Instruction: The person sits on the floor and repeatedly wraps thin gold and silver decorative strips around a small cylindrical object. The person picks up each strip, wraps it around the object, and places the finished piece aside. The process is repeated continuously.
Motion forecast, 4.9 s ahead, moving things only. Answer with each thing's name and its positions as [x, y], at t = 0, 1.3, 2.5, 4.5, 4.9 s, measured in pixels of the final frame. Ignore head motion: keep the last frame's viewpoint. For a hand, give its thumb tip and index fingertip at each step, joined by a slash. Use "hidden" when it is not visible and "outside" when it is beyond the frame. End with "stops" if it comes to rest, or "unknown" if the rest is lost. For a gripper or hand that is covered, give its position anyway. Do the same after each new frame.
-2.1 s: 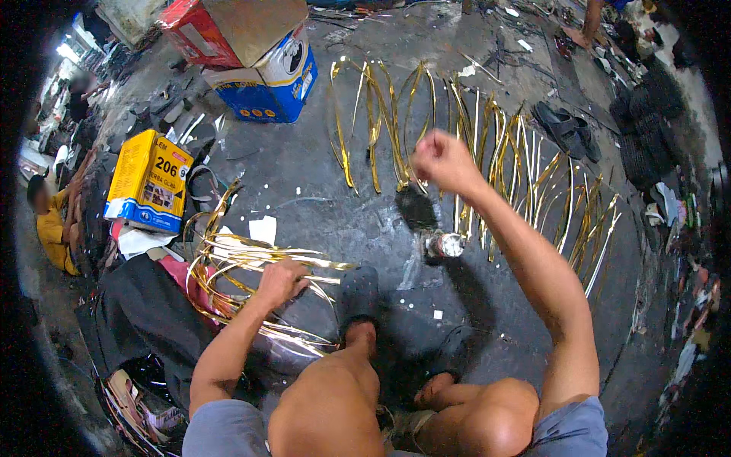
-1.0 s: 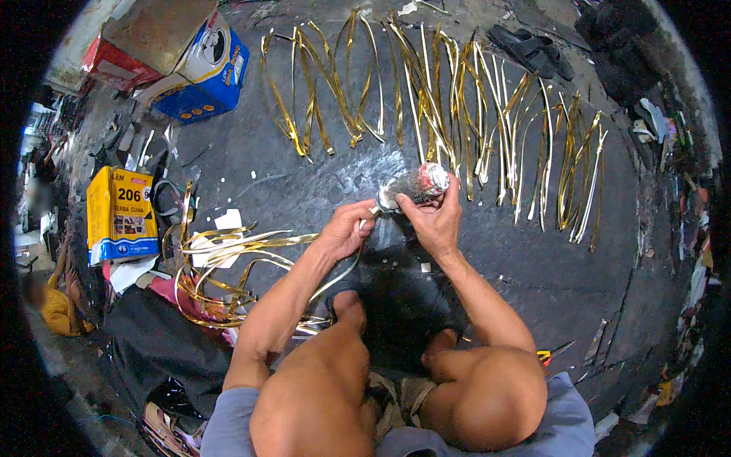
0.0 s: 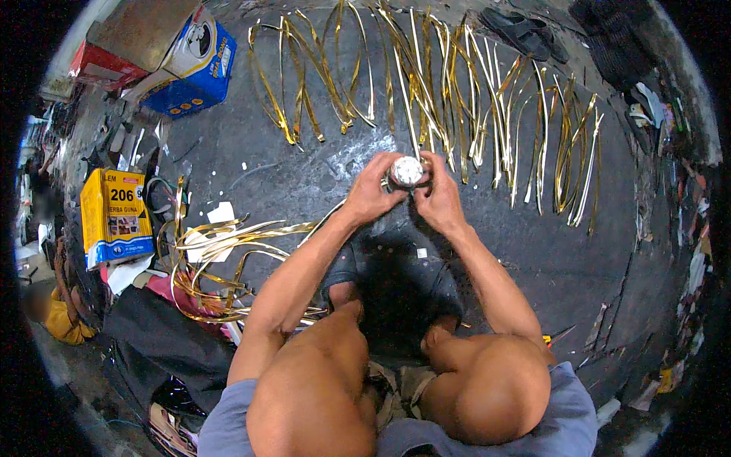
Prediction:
small glue bottle with white end: [405, 174] [421, 171] [407, 161] [413, 175] [406, 176]
gold and silver strip: hidden hidden [302, 205] hidden outside
left hand: [404, 191]/[402, 155] [302, 196]/[297, 174] [373, 194]/[382, 180] [394, 190]/[397, 159] [260, 232]/[260, 223]

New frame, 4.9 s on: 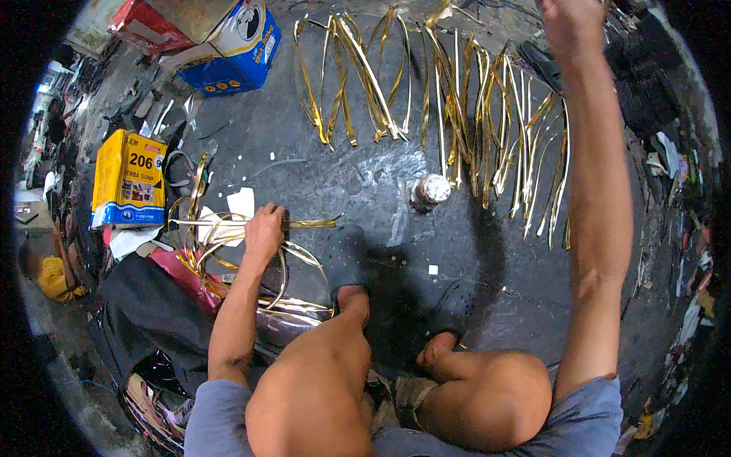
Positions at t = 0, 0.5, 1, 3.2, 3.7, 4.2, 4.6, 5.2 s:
small glue bottle with white end: [429, 192] [435, 191] [446, 181] [436, 190] [436, 190] [441, 182] [433, 185] [432, 185]
gold and silver strip: [234, 223] [226, 209] [313, 220] hidden [518, 101] hidden hidden hidden
gold and silver strip: hidden hidden hidden hidden [256, 229] [300, 219] [311, 218] [316, 218]
left hand: [277, 223]/[278, 214] [276, 186]/[269, 191] [409, 207]/[412, 193] [336, 218]/[339, 196] [306, 225]/[305, 220] [378, 200]/[385, 190] [379, 216]/[399, 198] [405, 195]/[405, 189]
right hand: outside [438, 211]/[444, 175] [437, 187]/[463, 172] unknown

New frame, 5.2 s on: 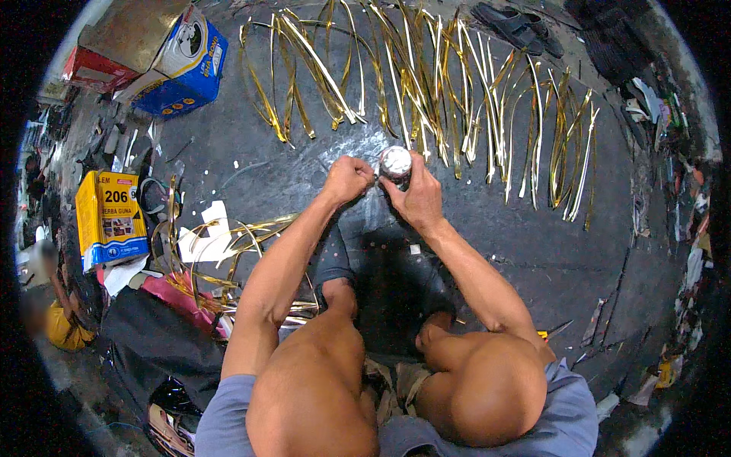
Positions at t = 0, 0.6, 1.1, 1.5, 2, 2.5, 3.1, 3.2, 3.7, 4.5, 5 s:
small glue bottle with white end: [395, 165] [400, 166] [403, 164] [383, 172] [383, 172] [405, 156] [450, 162] [438, 157] [389, 168] [408, 162] [385, 171]
gold and silver strip: [286, 221] [298, 215] [523, 164] [550, 58] [551, 138] hidden hidden hidden hidden hidden hidden
gold and silver strip: hidden hidden hidden hidden hidden [349, 178] [381, 176] [381, 175] [310, 204] [516, 165] [573, 85]
left hand: [370, 179]/[369, 173] [396, 184]/[396, 157] [392, 179]/[395, 156] [297, 218]/[298, 193] [275, 220]/[277, 208] [346, 185]/[353, 173] [367, 183]/[369, 179] [370, 178]/[372, 176] [391, 186]/[389, 150] [393, 182]/[392, 154] [254, 186]/[234, 198]
right hand: [384, 179]/[409, 153] [411, 162]/[417, 155] [653, 184]/[647, 173] [664, 57]/[664, 61] [549, 196]/[545, 193] [390, 167]/[407, 146] [436, 163]/[464, 149] [424, 161]/[453, 143] [401, 181]/[410, 150] [631, 184]/[623, 160] [683, 77]/[681, 72]

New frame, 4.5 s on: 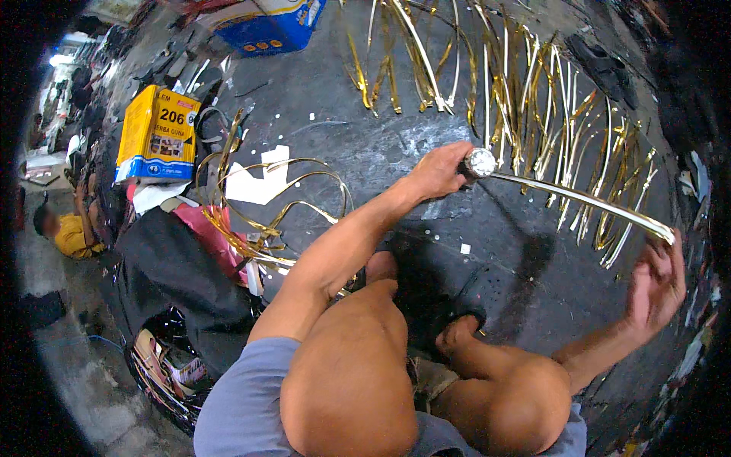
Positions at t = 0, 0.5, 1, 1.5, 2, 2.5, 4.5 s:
small glue bottle with white end: [477, 163] [454, 166] [454, 166] [454, 163] [473, 157] [493, 163] [434, 158]
gold and silver strip: [583, 198] [644, 140] [647, 227] hidden hidden hidden hidden
gold and silver strip: hidden hidden [261, 145] [366, 202] [392, 226] [382, 198] [667, 101]
left hand: [464, 178]/[470, 151] [324, 142]/[298, 148] [280, 149]/[279, 154] [409, 158]/[411, 151] [420, 186]/[438, 169] [436, 172]/[435, 168] [231, 156]/[229, 143]

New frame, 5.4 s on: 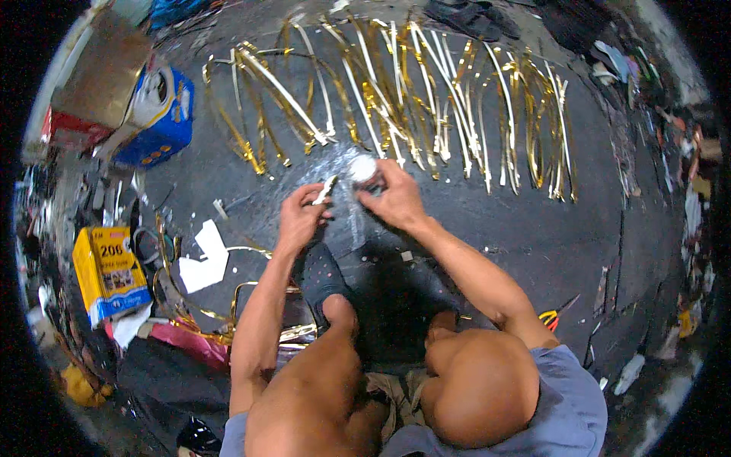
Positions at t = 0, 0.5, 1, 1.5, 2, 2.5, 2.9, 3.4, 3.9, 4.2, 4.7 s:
small glue bottle with white end: [364, 173] [387, 168] [374, 175] [374, 181] [372, 182] [385, 185] [385, 185] [385, 185] [414, 173] [423, 170] [411, 175]
gold and silver strip: [265, 252] [276, 237] [281, 234] [295, 221] [502, 153] outside [576, 63] hidden hidden hidden hidden
gold and silver strip: hidden hidden hidden hidden hidden hidden [170, 254] [199, 202] [343, 188] [354, 176] [351, 212]
left hand: [323, 206]/[321, 187] [338, 221]/[346, 204] [348, 196]/[347, 189] [375, 200]/[368, 169] [376, 191]/[373, 164] [180, 239]/[158, 236] [174, 279]/[167, 271] [200, 209]/[204, 203] [341, 201]/[334, 196] [354, 192]/[353, 184] [343, 221]/[350, 208]
right hand: [363, 194]/[375, 167] [376, 178]/[400, 162] [364, 192]/[386, 164] [387, 177]/[393, 169] [640, 151]/[629, 139] [606, 4]/outside [603, 100]/[603, 101] [409, 199]/[422, 163] [400, 184]/[416, 170] [413, 177]/[433, 162] [401, 183]/[424, 165]

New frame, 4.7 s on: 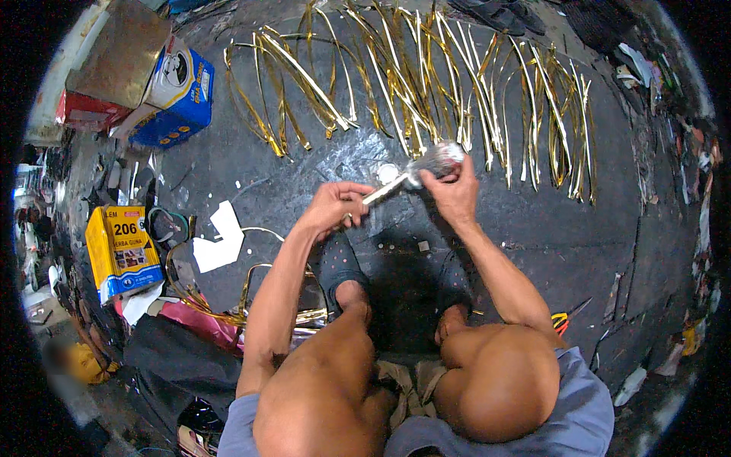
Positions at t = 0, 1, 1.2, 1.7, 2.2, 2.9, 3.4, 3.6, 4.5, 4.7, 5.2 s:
small glue bottle with white end: [435, 163] [398, 169] [386, 173] [394, 170] [394, 170] [400, 167] [396, 155] [432, 155] [390, 166] [392, 166] [397, 164]
gold and silver strip: [371, 198] [308, 243] [315, 223] [586, 51] [581, 43] hidden hidden hidden hidden hidden hidden
gold and silver strip: hidden hidden hidden hidden [267, 255] [306, 230] [339, 255] [329, 253] [329, 211] [416, 160] hidden
left hand: [363, 206]/[370, 193] [400, 186]/[394, 155] [388, 186]/[384, 159] [387, 183]/[368, 151] [236, 240]/[224, 244] [309, 178]/[306, 169] [357, 201]/[367, 177] [355, 205]/[365, 191] [392, 181]/[387, 153] [388, 183]/[385, 152] [394, 183]/[394, 150]
right hand: [423, 171]/[448, 155] [414, 168]/[418, 159] [423, 153]/[435, 149] [668, 87]/[658, 70] [612, 81]/[609, 80] [387, 187]/[396, 146] [383, 164]/[417, 132] [416, 159]/[449, 135] [406, 168]/[418, 149] [412, 160]/[422, 150] unknown

